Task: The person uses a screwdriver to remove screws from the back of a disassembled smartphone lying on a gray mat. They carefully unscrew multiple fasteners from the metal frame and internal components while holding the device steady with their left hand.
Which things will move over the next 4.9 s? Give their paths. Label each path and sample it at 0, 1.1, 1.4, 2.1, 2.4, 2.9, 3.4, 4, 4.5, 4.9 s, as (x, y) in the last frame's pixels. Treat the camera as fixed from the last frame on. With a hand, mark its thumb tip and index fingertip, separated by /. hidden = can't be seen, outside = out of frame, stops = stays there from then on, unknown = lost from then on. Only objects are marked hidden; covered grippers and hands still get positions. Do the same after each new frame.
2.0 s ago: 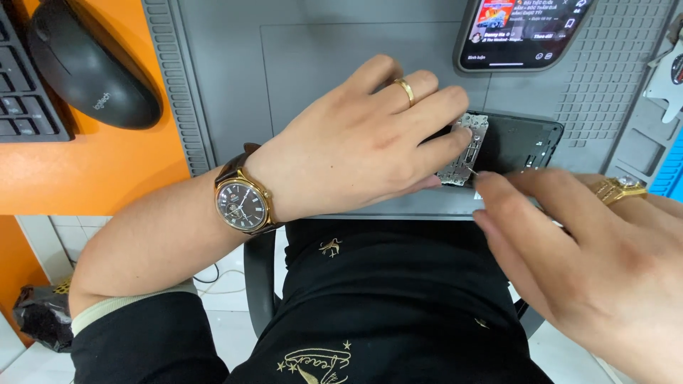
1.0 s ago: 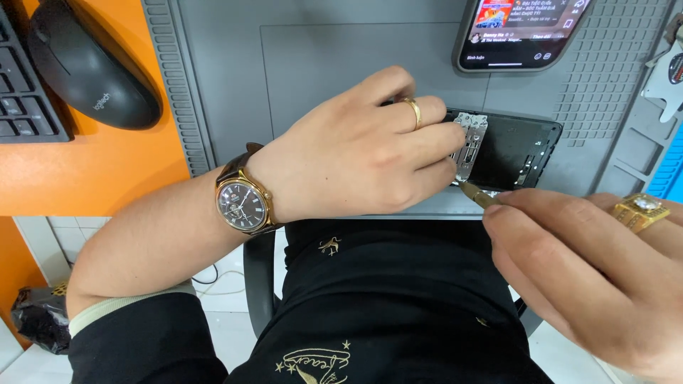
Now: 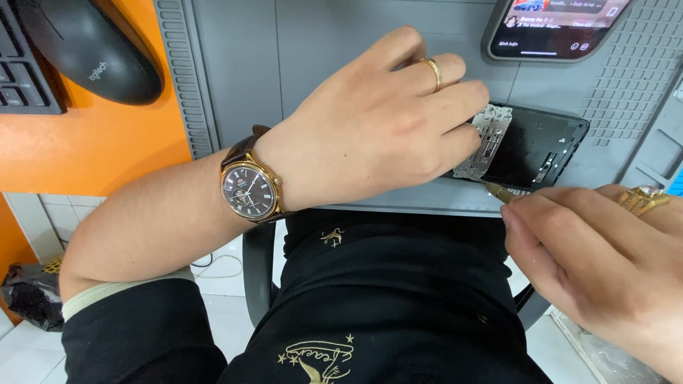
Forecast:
gold and yellow precision screwdriver: (508, 197) (549, 231) (555, 232) (533, 206) (542, 200) (540, 197) (539, 198) (533, 198) (530, 193) (524, 194)
left hand: (443, 93)/(421, 143) (464, 111)/(432, 152) (463, 109)/(430, 153) (469, 117)/(447, 149) (484, 164)/(440, 154) (468, 130)/(468, 150) (482, 151)/(444, 149) (466, 137)/(434, 153) (446, 104)/(433, 149) (446, 102)/(428, 150)
right hand: (513, 207)/(531, 211) (545, 208)/(517, 210) (561, 233)/(525, 224) (542, 243)/(551, 218) (545, 219)/(560, 212) (541, 220)/(561, 210) (540, 219)/(561, 209) (530, 214)/(553, 210) (530, 211)/(551, 200) (521, 205)/(542, 204)

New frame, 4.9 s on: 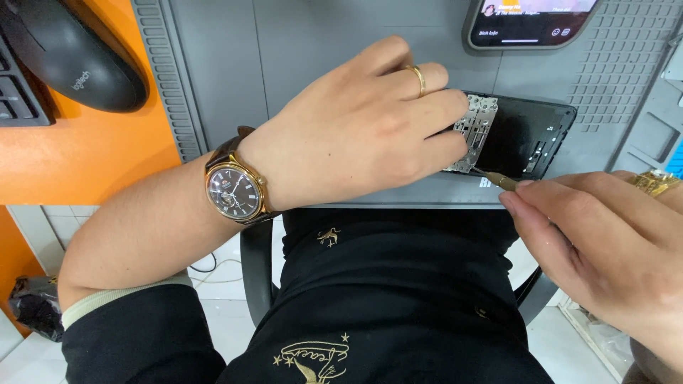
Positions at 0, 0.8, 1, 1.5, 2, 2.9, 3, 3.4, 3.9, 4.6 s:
gold and yellow precision screwdriver: (510, 186) (518, 218) (527, 201) (549, 215) (540, 226) (509, 187) (510, 185) (510, 192) (503, 186) (500, 190)
left hand: (427, 97)/(411, 145) (441, 108)/(423, 147) (445, 110)/(423, 149) (439, 106)/(414, 152) (445, 112)/(412, 156) (438, 105)/(420, 146) stops
right hand: (508, 196)/(529, 194) (527, 200)/(501, 207) (522, 197)/(515, 206) (548, 203)/(513, 198) (541, 226)/(511, 215) (516, 209)/(531, 200) (517, 207)/(529, 198) (520, 203)/(524, 210) (530, 192)/(519, 195) (491, 208)/(522, 205)

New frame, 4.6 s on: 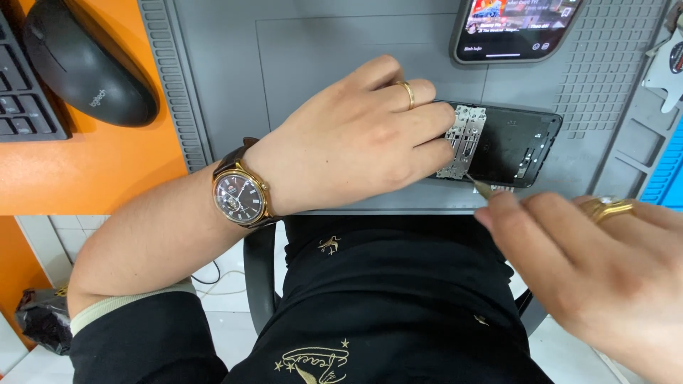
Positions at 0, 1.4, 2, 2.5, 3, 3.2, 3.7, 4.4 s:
gold and yellow precision screwdriver: (488, 193) (489, 193) (618, 215) (598, 208) (599, 212) (597, 214) (601, 217) (541, 203)
left hand: (425, 117)/(405, 153) (430, 121)/(406, 152) (488, 144)/(450, 148) (480, 144)/(448, 154) (470, 136)/(445, 158) (468, 134)/(449, 162) (481, 146)/(433, 150) (436, 80)/(415, 122)
right hand: (480, 210)/(509, 207) (514, 210)/(509, 207) (669, 256)/(635, 207) (649, 227)/(525, 212) (643, 256)/(591, 205) (648, 255)/(546, 225) (660, 249)/(617, 206) (522, 202)/(529, 187)

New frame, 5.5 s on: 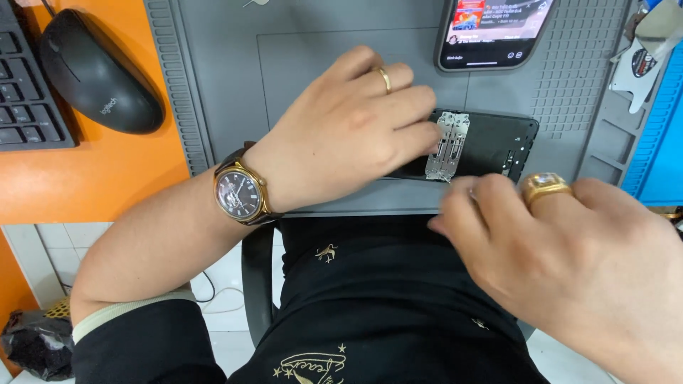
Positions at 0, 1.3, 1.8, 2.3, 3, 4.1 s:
gold and yellow precision screwdriver: (473, 195) (459, 204) (572, 199) (579, 210) (578, 213) (510, 178)
left hand: (424, 105)/(405, 139) (433, 101)/(423, 140) (448, 159)/(452, 148) (452, 174)/(448, 155) (451, 176)/(443, 159) (442, 91)/(417, 90)
right hand: (447, 218)/(514, 249) (483, 239)/(474, 233) (630, 243)/(594, 185) (632, 260)/(603, 199) (640, 268)/(608, 197) (491, 175)/(501, 159)

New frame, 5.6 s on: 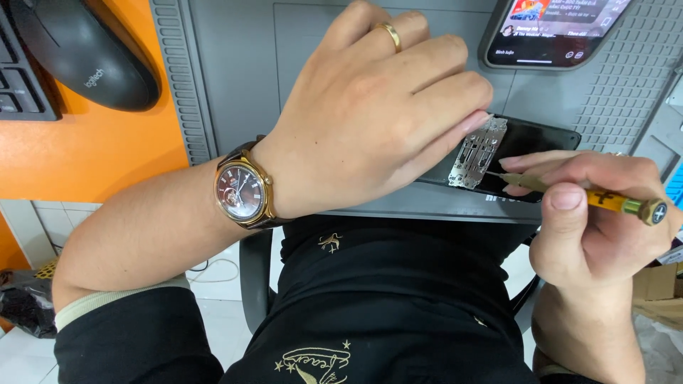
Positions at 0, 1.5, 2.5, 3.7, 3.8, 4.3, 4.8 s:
gold and yellow precision screwdriver: (571, 192) (487, 189) (493, 191) (659, 217) (643, 224) (617, 223) (612, 230)
left hand: (483, 95)/(454, 105) (488, 91)/(515, 55) (484, 77)/(463, 78) (527, 113)/(487, 118) (525, 122)/(484, 124) (515, 117)/(476, 139) (493, 90)/(461, 142)
right hand: (558, 181)/(560, 172) (529, 206)/(518, 203) (511, 212)/(525, 209) outside/(682, 214) (669, 257)/(667, 216) (625, 241)/(637, 213) (622, 251)/(638, 222)

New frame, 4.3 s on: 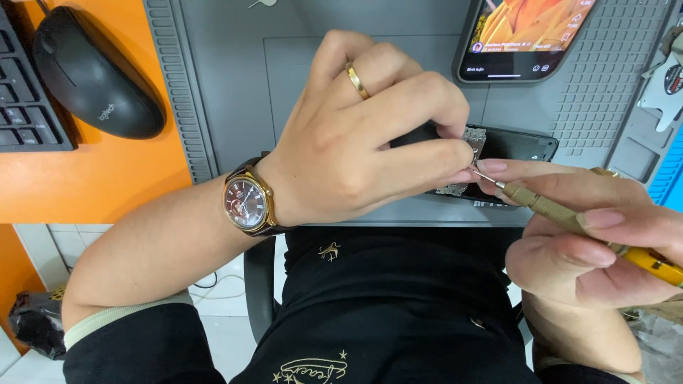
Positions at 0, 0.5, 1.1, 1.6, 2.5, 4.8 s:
gold and yellow precision screwdriver: (582, 226) (579, 233) (579, 231) (555, 211) (523, 249) outside
left hand: (472, 137)/(444, 156) (453, 114)/(431, 159) (462, 127)/(434, 164) (476, 162)/(444, 138) (391, 140)/(519, 113) (427, 182)/(455, 186)
right hand: (588, 242)/(601, 215) (587, 251)/(603, 224) (573, 251)/(591, 224) (548, 215)/(550, 199) (505, 248)/(478, 226) outside

